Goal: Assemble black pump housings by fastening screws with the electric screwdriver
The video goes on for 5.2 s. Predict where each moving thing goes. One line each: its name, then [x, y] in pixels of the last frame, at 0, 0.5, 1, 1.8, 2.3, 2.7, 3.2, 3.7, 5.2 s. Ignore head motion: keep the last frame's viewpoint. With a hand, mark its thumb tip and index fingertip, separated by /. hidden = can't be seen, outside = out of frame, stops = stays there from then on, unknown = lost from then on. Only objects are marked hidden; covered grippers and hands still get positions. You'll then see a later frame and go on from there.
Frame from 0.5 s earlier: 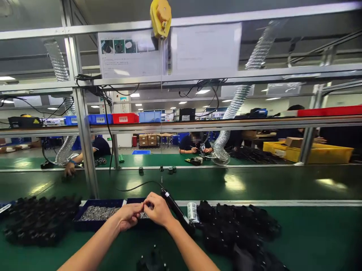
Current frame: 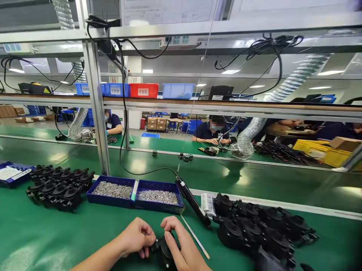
electric screwdriver: [192, 201] [192, 201] [192, 201] [192, 201] [192, 201] [192, 201] [192, 201] [191, 199] [164, 206]
black pump housing: [165, 252] [165, 252] [165, 248] [149, 211] [157, 215] [155, 215] [150, 215] [153, 245] [161, 265]
left hand: [161, 242]/[154, 244] [157, 243]/[153, 246] [164, 234]/[154, 243] [146, 207]/[146, 209] [152, 215]/[151, 217] [154, 219]/[150, 213] [152, 215]/[148, 204] [163, 231]/[153, 230] [167, 257]/[165, 244]
right hand: [168, 232]/[165, 236] [168, 231]/[164, 235] [167, 229]/[163, 230] [166, 219]/[163, 226] [167, 219]/[165, 224] [169, 218]/[165, 221] [158, 226]/[158, 239] [179, 189]/[184, 191] [148, 203]/[157, 202]

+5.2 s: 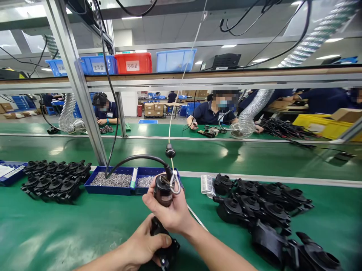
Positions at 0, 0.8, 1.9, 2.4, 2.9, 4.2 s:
electric screwdriver: [163, 194] [176, 200] [155, 202] [157, 203] [167, 199] [204, 182]
black pump housing: [163, 247] [150, 219] hidden hidden hidden [160, 237]
left hand: [169, 241]/[167, 227] [160, 207]/[154, 210] unknown
right hand: [144, 195]/[155, 193] [155, 194]/[163, 187] [130, 211]/[144, 200] [133, 208]/[145, 199] [143, 188]/[151, 184] [196, 184]/[194, 181]

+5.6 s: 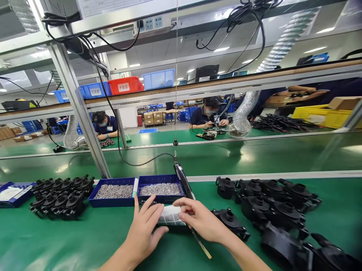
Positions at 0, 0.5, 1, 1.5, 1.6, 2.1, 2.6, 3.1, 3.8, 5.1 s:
black pump housing: hidden hidden hidden [157, 201] [157, 201] [157, 201] [151, 222] [154, 222] [154, 223] [134, 211]
black pump housing: [230, 224] [230, 224] [230, 224] [230, 224] [230, 224] [230, 224] [230, 224] [230, 224] [230, 224] [202, 221]
curled label sheet: [170, 215] [173, 212] [173, 223] [174, 223] [174, 225] [178, 238] [167, 264] stops
small white label: hidden hidden hidden hidden hidden [173, 203] [161, 222] [155, 227] [153, 228] hidden
small white label: hidden hidden hidden hidden hidden [182, 181] [170, 187] [165, 190] [163, 192] [210, 169]
left hand: [163, 227]/[166, 207] [168, 208]/[171, 208] [165, 204]/[167, 204] [164, 204]/[164, 213] [164, 205]/[164, 216] [165, 214]/[163, 197] [151, 203]/[154, 195] [155, 201]/[154, 198] [154, 201]/[154, 198] [169, 230]/[176, 208]
right hand: [180, 213]/[173, 207] [177, 204]/[177, 210] [181, 207]/[177, 208] [182, 208]/[177, 199] [181, 206]/[182, 190] [182, 207]/[187, 188] [168, 214]/[173, 191] [160, 220]/[166, 195] [162, 221]/[162, 198] [205, 203]/[209, 174]

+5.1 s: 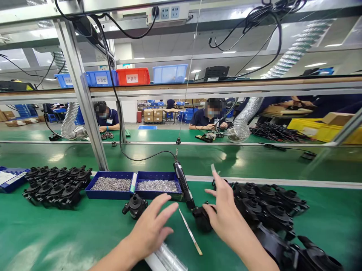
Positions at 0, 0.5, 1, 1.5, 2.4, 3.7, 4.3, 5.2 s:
black pump housing: [204, 218] [164, 214] [160, 206] [160, 205] [154, 208] hidden hidden [151, 210]
black pump housing: [223, 189] [223, 189] [223, 189] [223, 189] [223, 189] [163, 211] [164, 210] [197, 214]
small white label: [213, 169] [180, 185] [164, 213] [163, 212] hidden hidden hidden hidden
small white label: hidden hidden hidden hidden [188, 175] [172, 214] [168, 217] hidden
left hand: [167, 225]/[177, 205] [160, 219]/[168, 197] [161, 209]/[157, 190] [160, 208]/[159, 190] [162, 219]/[172, 215] [165, 214]/[164, 196] [166, 213]/[164, 196] [157, 212]/[153, 191]
right hand: [205, 202]/[212, 174] [181, 196]/[187, 182] [168, 203]/[173, 189] [166, 203]/[174, 189] [190, 197]/[188, 176] [174, 206]/[178, 220] [169, 211]/[173, 222] [195, 226]/[198, 204]

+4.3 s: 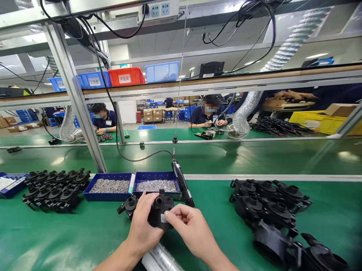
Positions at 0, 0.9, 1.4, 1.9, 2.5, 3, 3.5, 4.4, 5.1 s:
black pump housing: [129, 205] [126, 208] [145, 205] [161, 202] outside hidden hidden hidden hidden
black pump housing: hidden [150, 212] [165, 209] [178, 207] outside hidden hidden hidden hidden
black pump housing: [161, 211] [195, 214] hidden hidden hidden hidden hidden hidden hidden
curled label sheet: [161, 260] [161, 260] [161, 260] [161, 260] [161, 260] [161, 260] [164, 267] [155, 219] [156, 224]
left hand: [163, 214]/[160, 196] [154, 213]/[150, 191] unknown
right hand: [165, 211]/[169, 223] [191, 226]/[195, 203] unknown

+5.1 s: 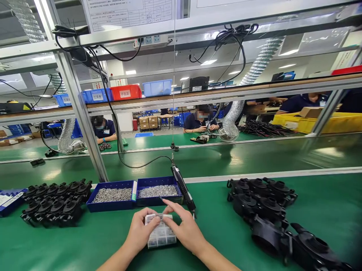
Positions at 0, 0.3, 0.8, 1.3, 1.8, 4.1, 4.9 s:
black pump housing: [317, 249] [317, 249] [317, 249] [317, 249] [317, 249] outside outside
curled label sheet: [161, 231] [162, 228] [166, 238] [166, 232] [166, 231] [158, 224] [158, 224]
small white label: hidden hidden [169, 190] [169, 189] hidden hidden [246, 229]
left hand: [159, 215]/[156, 219] [155, 210]/[153, 217] [166, 223]/[162, 228] [167, 228]/[161, 207] [159, 216]/[155, 228] outside/[235, 263] outside/[234, 258]
right hand: [167, 216]/[162, 201] [169, 215]/[165, 196] [166, 217]/[171, 190] [169, 219]/[175, 191] [168, 223]/[171, 193] unknown

